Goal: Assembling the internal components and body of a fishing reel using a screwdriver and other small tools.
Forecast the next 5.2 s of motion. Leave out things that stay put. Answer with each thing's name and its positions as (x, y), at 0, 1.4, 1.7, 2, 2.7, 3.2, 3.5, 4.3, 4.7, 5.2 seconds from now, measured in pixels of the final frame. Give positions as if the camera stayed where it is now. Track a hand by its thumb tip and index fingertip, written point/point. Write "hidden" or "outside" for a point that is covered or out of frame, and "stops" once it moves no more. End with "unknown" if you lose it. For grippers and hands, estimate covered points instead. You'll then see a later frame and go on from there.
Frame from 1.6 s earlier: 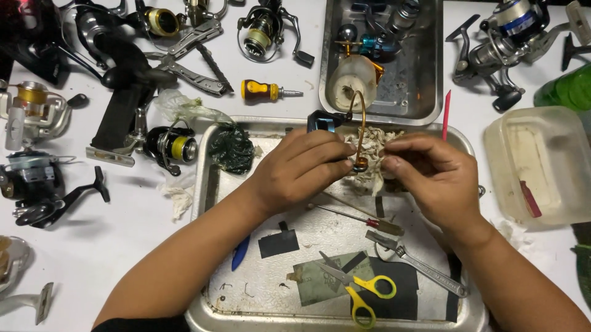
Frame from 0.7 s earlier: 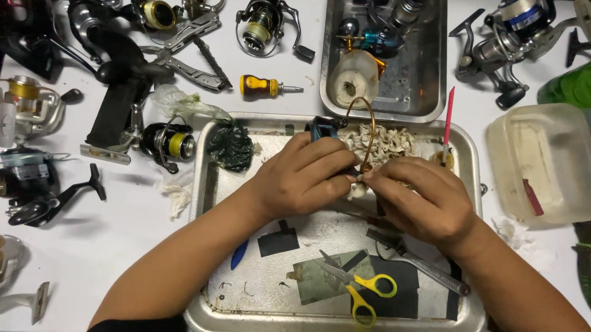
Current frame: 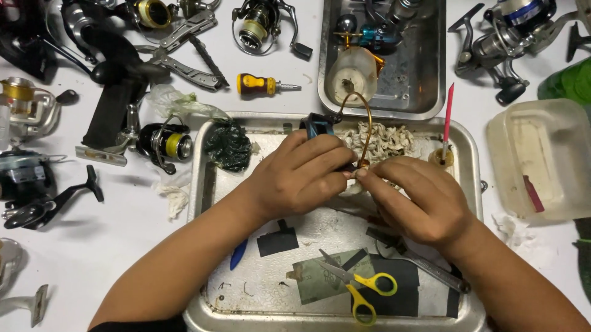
small dirty wiping rag: (356, 185) (359, 185) (360, 183) (366, 172) (349, 184) (367, 176) (357, 189) (353, 187) (355, 185) (360, 179)
left hand: (349, 177)/(340, 178) (348, 175)/(341, 177) (347, 174)/(341, 178) (347, 170)/(329, 170) (344, 173)/(333, 176) (347, 184)/(321, 175) (352, 179)/(333, 177) (354, 180)/(339, 186) (355, 180)/(340, 187) (351, 173)/(336, 176)
right hand: (371, 185)/(366, 171) (373, 183)/(369, 173) (369, 181)/(363, 172) (384, 177)/(377, 163) (365, 178)/(360, 167) (385, 164)/(377, 158) (377, 175)/(357, 171) (366, 182)/(361, 170) (368, 178)/(360, 167) (370, 173)/(363, 156)

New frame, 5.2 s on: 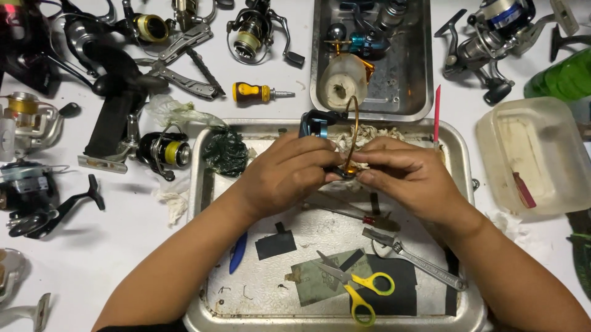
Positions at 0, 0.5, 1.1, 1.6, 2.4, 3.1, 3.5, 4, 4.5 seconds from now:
blue-black reel rotor with gold bail: (326, 140) (324, 136) (333, 141) (331, 141) (328, 142) (333, 145) (329, 157) stops
left hand: (339, 175)/(325, 177) (342, 164)/(324, 162) (352, 168)/(342, 162) (348, 167)/(344, 164) (343, 172)/(328, 170) (349, 172)/(346, 151) (341, 177)/(333, 158) (343, 179)/(337, 164) (344, 183)/(337, 166)
right hand: (359, 175)/(352, 158) (363, 157)/(355, 151) (361, 183)/(358, 169) (362, 173)/(356, 166) (362, 177)/(353, 167) (367, 172)/(357, 159) (359, 179)/(354, 152) (357, 175)/(356, 163) (357, 179)/(358, 167)

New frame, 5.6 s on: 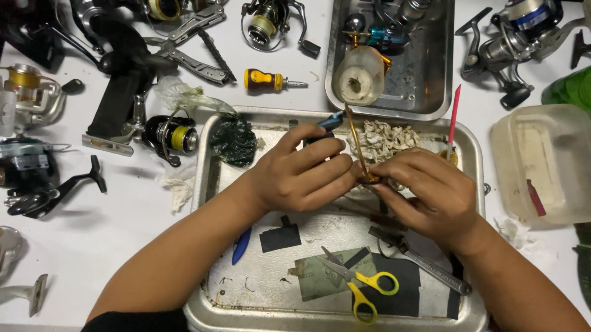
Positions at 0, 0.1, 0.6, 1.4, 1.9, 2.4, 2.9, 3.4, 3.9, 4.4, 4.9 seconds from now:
blue-black reel rotor with gold bail: (336, 144) (339, 140) (342, 145) (349, 142) (348, 146) (351, 145) (338, 133) (338, 136) (366, 168) (339, 139) (321, 131)
small dirty wiping rag: (385, 188) (389, 187) (383, 173) (364, 179) (365, 169) (360, 181) (383, 145) (383, 145) (379, 168) (380, 147) (379, 155)
left hand: (357, 173)/(350, 172) (364, 170)/(355, 170) (343, 190)/(330, 194) (355, 177)/(345, 170) (359, 179)/(351, 160) (360, 177)/(352, 161) (344, 156)/(332, 131) (329, 145)/(315, 124) (365, 205)/(356, 180) (308, 116)/(322, 110) (295, 109)/(311, 118)
right hand: (372, 183)/(377, 170) (373, 183)/(377, 172) (387, 173)/(380, 161) (370, 197)/(374, 188) (373, 178)/(369, 158) (374, 175)/(366, 160) (410, 131)/(403, 114) (404, 134)/(397, 124) (386, 154)/(389, 148) (395, 138)/(388, 136) (394, 144)/(386, 149)

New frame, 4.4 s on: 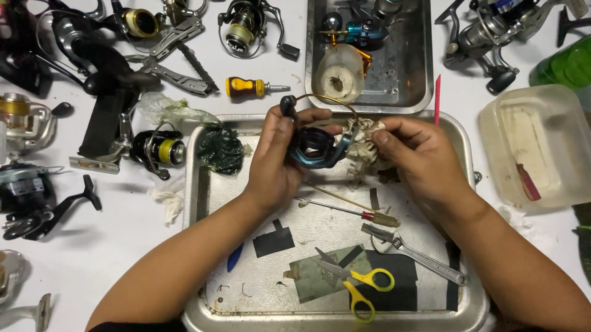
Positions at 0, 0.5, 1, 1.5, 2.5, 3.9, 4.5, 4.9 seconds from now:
blue-black reel rotor with gold bail: (317, 141) (303, 133) (330, 149) (342, 158) (321, 157) (313, 146) (297, 133) (294, 133)
small dirty wiping rag: (362, 145) (361, 153) (362, 169) (366, 148) (338, 164) (332, 175) (307, 160) (309, 157)
thin wooden skewer: (316, 188) (316, 188) (316, 188) (316, 188) (316, 188) (316, 188) (316, 188) (302, 190)
left hand: (283, 121)/(298, 114) (275, 114)/(292, 122) (301, 142)/(307, 129) (331, 169)/(325, 153) (323, 139)/(322, 142) (315, 139)/(314, 130) (289, 118)/(289, 114) (287, 119)/(287, 111)
right hand: (375, 135)/(369, 133) (374, 140)/(368, 147) (355, 162)/(350, 151) (378, 153)/(371, 144) (338, 178)/(342, 173) (388, 126)/(382, 110) (319, 197)/(327, 195) (332, 194)/(332, 192)

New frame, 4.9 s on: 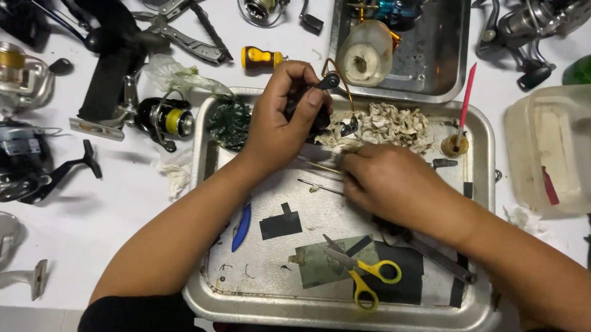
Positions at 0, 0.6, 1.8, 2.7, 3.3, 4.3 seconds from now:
blue-black reel rotor with gold bail: (322, 109) (331, 117) (339, 134) (339, 127) (341, 132) (348, 138)
small dirty wiping rag: (336, 137) (341, 144) (340, 159) (343, 159) (342, 163) (349, 167)
thin wooden skewer: (337, 172) (468, 142) (480, 140) (488, 139) (495, 143) (534, 161)
left hand: (318, 93)/(316, 85) (332, 105)/(333, 97) (345, 122)/(344, 113) (342, 118)/(339, 106) (346, 127)/(344, 115) (353, 140)/(348, 120)
right hand: (349, 179)/(349, 177) (419, 160)/(395, 151) (393, 149)/(373, 153) (401, 155)/(385, 146) (393, 158)/(373, 150) (378, 159)/(361, 155)

